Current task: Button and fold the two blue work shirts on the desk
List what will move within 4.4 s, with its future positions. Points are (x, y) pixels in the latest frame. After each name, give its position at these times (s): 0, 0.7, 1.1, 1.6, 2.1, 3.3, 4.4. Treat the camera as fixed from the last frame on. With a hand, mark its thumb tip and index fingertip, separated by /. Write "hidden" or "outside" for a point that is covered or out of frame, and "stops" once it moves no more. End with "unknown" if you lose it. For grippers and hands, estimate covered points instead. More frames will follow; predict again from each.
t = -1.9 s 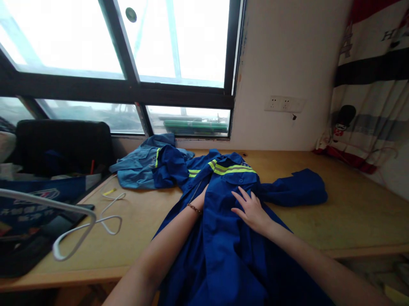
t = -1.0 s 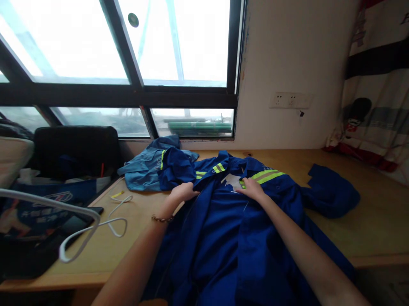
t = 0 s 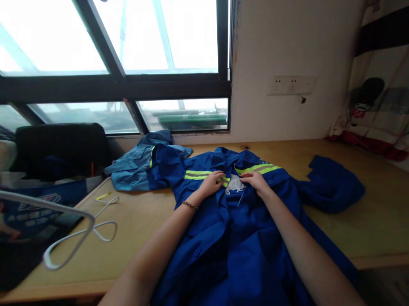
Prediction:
dark blue work shirt with yellow stripes: (238, 223) (232, 225) (233, 225) (233, 225) (234, 225) (234, 225) (227, 217)
left hand: (223, 181)/(227, 177) (226, 176)/(224, 181) (228, 180)/(224, 179) (227, 180)/(226, 179) (229, 181)/(225, 181) (230, 183)/(228, 178) (219, 189)/(223, 181)
right hand: (240, 180)/(241, 177) (242, 171)/(237, 169) (233, 178)/(230, 177) (232, 179)/(229, 179) (230, 183)/(231, 182) (234, 175)/(236, 181) (223, 185)/(222, 183)

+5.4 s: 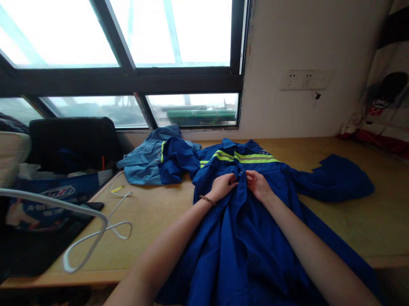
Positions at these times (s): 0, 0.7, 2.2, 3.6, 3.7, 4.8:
left hand: (238, 184)/(235, 182) (233, 179)/(233, 178) (235, 182)/(233, 179) (237, 185)/(233, 178) (237, 183)/(233, 177) (233, 175)/(234, 169)
right hand: (246, 173)/(246, 177) (244, 176)/(240, 175) (237, 182)/(237, 184) (238, 176)/(241, 184) (240, 175)/(243, 183) (245, 191)/(242, 190)

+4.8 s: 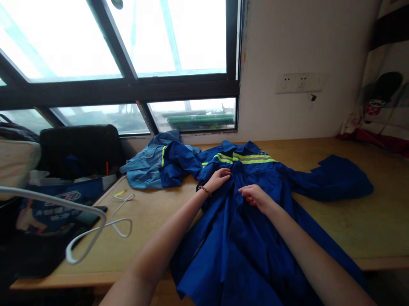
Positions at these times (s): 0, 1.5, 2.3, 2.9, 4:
left hand: (231, 178)/(232, 171) (234, 201)/(232, 199) (237, 190)/(233, 186) (234, 187)/(232, 185) (235, 189)/(235, 190)
right hand: (242, 193)/(240, 193) (242, 195)/(240, 195) (240, 186)/(238, 187) (242, 183)/(237, 185) (238, 189)/(238, 190)

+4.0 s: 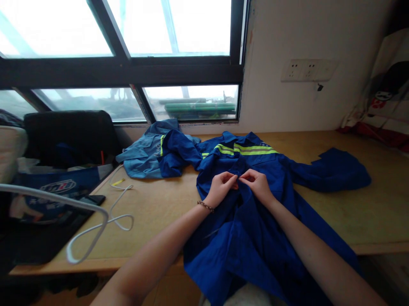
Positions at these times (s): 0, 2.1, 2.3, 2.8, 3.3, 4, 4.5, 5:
dark blue work shirt with yellow stripes: (248, 204) (257, 209) (257, 208) (257, 207) (256, 204) (252, 175) stops
left hand: (238, 179)/(238, 180) (239, 190)/(241, 187) (239, 190)/(241, 187) (239, 189)/(240, 186) (239, 187)/(239, 182) (223, 178)/(224, 172) unknown

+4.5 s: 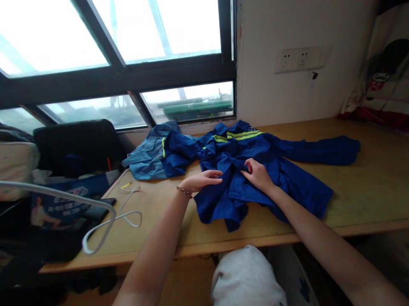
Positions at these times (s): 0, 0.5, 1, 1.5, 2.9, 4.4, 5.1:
right hand: (242, 172)/(243, 167) (235, 186)/(237, 184) (243, 184)/(243, 184) (242, 176)/(243, 172) (241, 173)/(238, 171) (238, 178)/(237, 181) (237, 176)/(237, 177)

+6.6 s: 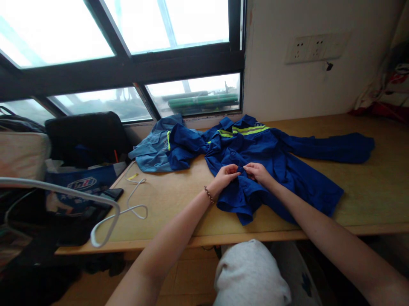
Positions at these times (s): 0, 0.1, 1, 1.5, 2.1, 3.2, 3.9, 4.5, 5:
left hand: (244, 174)/(241, 173) (244, 174)/(241, 173) (241, 170)/(239, 171) (241, 169)/(237, 172) (241, 161)/(235, 165) (245, 183)/(240, 183) (243, 172)/(239, 173) (239, 171)/(237, 171) (240, 172)/(237, 171)
right hand: (243, 166)/(245, 170) (243, 166)/(244, 171) (241, 168)/(242, 168) (247, 182)/(240, 170) (248, 165)/(247, 166) (255, 162)/(257, 162) (247, 166)/(247, 170) stops

